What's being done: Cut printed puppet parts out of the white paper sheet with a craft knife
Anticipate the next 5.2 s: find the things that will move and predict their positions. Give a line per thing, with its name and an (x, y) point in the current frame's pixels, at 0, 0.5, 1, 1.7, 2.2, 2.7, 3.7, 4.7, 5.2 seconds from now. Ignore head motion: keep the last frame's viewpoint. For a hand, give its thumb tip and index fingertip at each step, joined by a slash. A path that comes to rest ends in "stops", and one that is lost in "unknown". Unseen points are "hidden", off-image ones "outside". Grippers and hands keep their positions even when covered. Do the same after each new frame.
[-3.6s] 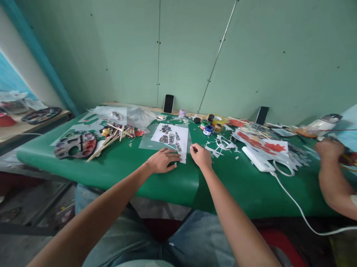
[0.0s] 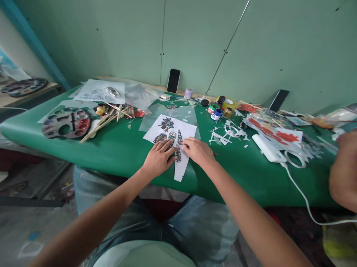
white paper sheet printed with puppet parts: (170, 135) (166, 136) (161, 133) (159, 133) (159, 133) (160, 133) stops
slim craft knife: (187, 147) (207, 150) (190, 150) (190, 151) (195, 156) (199, 153) (206, 162) (209, 165) (209, 169)
left hand: (176, 156)/(177, 149) (179, 154)/(178, 147) (167, 144)/(170, 138) (168, 145)/(169, 138) (167, 145)/(170, 138) (167, 144)/(172, 139) (169, 142)/(174, 135) (170, 143)/(175, 135) (171, 141)/(177, 136)
right hand: (185, 145)/(183, 149) (202, 150)/(200, 152) (182, 144)/(179, 143) (181, 143)/(177, 144) (192, 153)/(190, 153) (189, 151)/(195, 152) (193, 150)/(195, 156) (193, 154)/(197, 159) (195, 155)/(202, 162)

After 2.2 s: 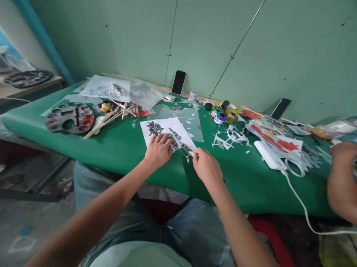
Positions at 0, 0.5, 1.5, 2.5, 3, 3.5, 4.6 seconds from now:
slim craft knife: (199, 158) (202, 155) (209, 165) (212, 168) (212, 172) hidden (197, 172)
left hand: (171, 145)/(174, 139) (171, 145)/(176, 140) (173, 143)/(178, 136) (173, 143)/(179, 136) (175, 142)/(181, 137) stops
right hand: (195, 155)/(193, 155) (193, 153)/(198, 154) (197, 152)/(199, 158) (197, 156)/(200, 161) (199, 158)/(205, 165) unknown

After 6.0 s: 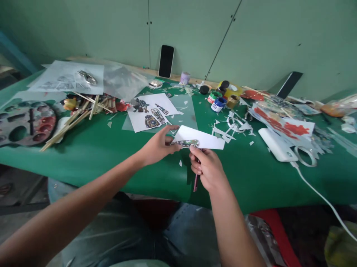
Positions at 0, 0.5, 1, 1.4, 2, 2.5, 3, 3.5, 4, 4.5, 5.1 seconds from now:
slim craft knife: (197, 174) (198, 138) (191, 146) (191, 147) (193, 147) (195, 149) (196, 150) (198, 150) (202, 151) (205, 152) (209, 153)
small white paper piece with one printed puppet limb: (196, 140) (179, 145) (174, 148) (173, 148) (173, 148) (174, 149) (174, 148) (176, 149) (177, 149) stops
left hand: (181, 143)/(178, 126) (175, 165)/(180, 153) (176, 174)/(179, 158) (176, 175)/(179, 159) (175, 174)/(179, 158) (176, 174)/(178, 158) (176, 173)/(178, 157) (176, 174)/(178, 157) (176, 173)/(179, 157) (176, 173)/(181, 158) (177, 173)/(182, 159)
right hand: (193, 145)/(197, 151) (190, 136)/(186, 137) (176, 146)/(177, 151) (175, 146)/(178, 152) (177, 148)/(179, 154) (179, 148)/(181, 155) (180, 149)/(183, 156) (182, 149)/(186, 156) (187, 150)/(189, 156) (189, 151)/(190, 156) (192, 151)/(195, 158)

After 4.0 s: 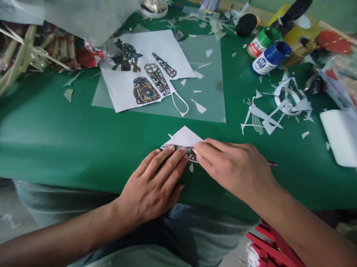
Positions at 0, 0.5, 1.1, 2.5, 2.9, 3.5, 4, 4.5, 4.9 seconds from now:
slim craft knife: (232, 156) (237, 157) (243, 159) (249, 177) (248, 177) (246, 154) (246, 153) (250, 157) (252, 161)
small white paper piece with one printed puppet limb: (185, 143) (186, 143) (188, 144) (194, 147) (198, 150) (197, 148) stops
left hand: (182, 182)/(188, 158) (182, 181)/(191, 160) (182, 181)/(193, 161) (186, 177)/(198, 160) (190, 174)/(202, 158) (193, 173)/(201, 155) stops
right hand: (203, 149)/(205, 159) (207, 150)/(207, 158) (212, 151)/(214, 161) (217, 157)/(220, 168) (218, 158)/(221, 169) (216, 149)/(214, 153) (217, 149)/(216, 155) (220, 150)/(220, 159) (221, 152)/(222, 162)

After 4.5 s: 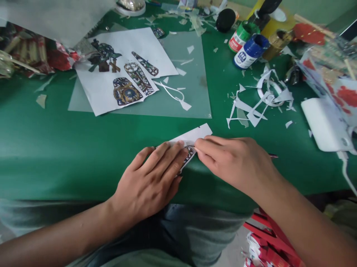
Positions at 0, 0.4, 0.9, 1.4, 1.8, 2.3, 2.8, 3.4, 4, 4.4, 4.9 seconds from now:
slim craft knife: (233, 151) (235, 155) (239, 159) (239, 162) (240, 160) (242, 164) (243, 164) (244, 163) (246, 167) (249, 162) (246, 168)
small white paper piece with one printed puppet limb: (184, 146) (185, 146) (185, 148) (186, 148) (187, 153) (188, 154) (189, 156) (191, 157) (191, 158) (192, 159) (190, 156)
left hand: (180, 173)/(188, 153) (179, 173)/(188, 153) (184, 178)/(190, 154) (185, 179)/(191, 155) (191, 186)/(193, 156) (186, 179)/(193, 155) (189, 178)/(195, 155) (187, 178)/(197, 158) (185, 177)/(196, 156) (192, 177)/(200, 156) unknown
right hand: (204, 147)/(206, 156) (206, 149)/(208, 159) (206, 152)/(208, 160) (206, 152)/(209, 161) (209, 152)/(211, 161) (208, 153)/(211, 162) (211, 154)/(212, 162) (212, 153)/(215, 162) (214, 155)/(216, 165) (218, 154)/(217, 161) (214, 156)/(216, 165)

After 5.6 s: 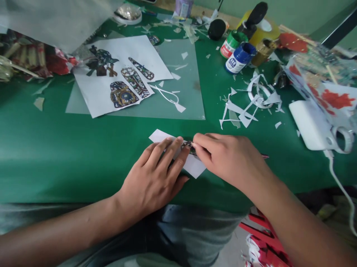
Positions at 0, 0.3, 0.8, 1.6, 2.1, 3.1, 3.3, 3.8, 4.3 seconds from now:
slim craft knife: (229, 150) (228, 150) (227, 150) (234, 152) (238, 152) (241, 152) (242, 152) (242, 154) (245, 156)
right hand: (198, 144)/(204, 153) (198, 142)/(204, 152) (198, 143)/(203, 152) (205, 146)/(209, 156) (206, 147)/(209, 155) (210, 146)/(213, 155) (211, 147)/(214, 156) (212, 148)/(215, 158) (214, 149)/(217, 158)

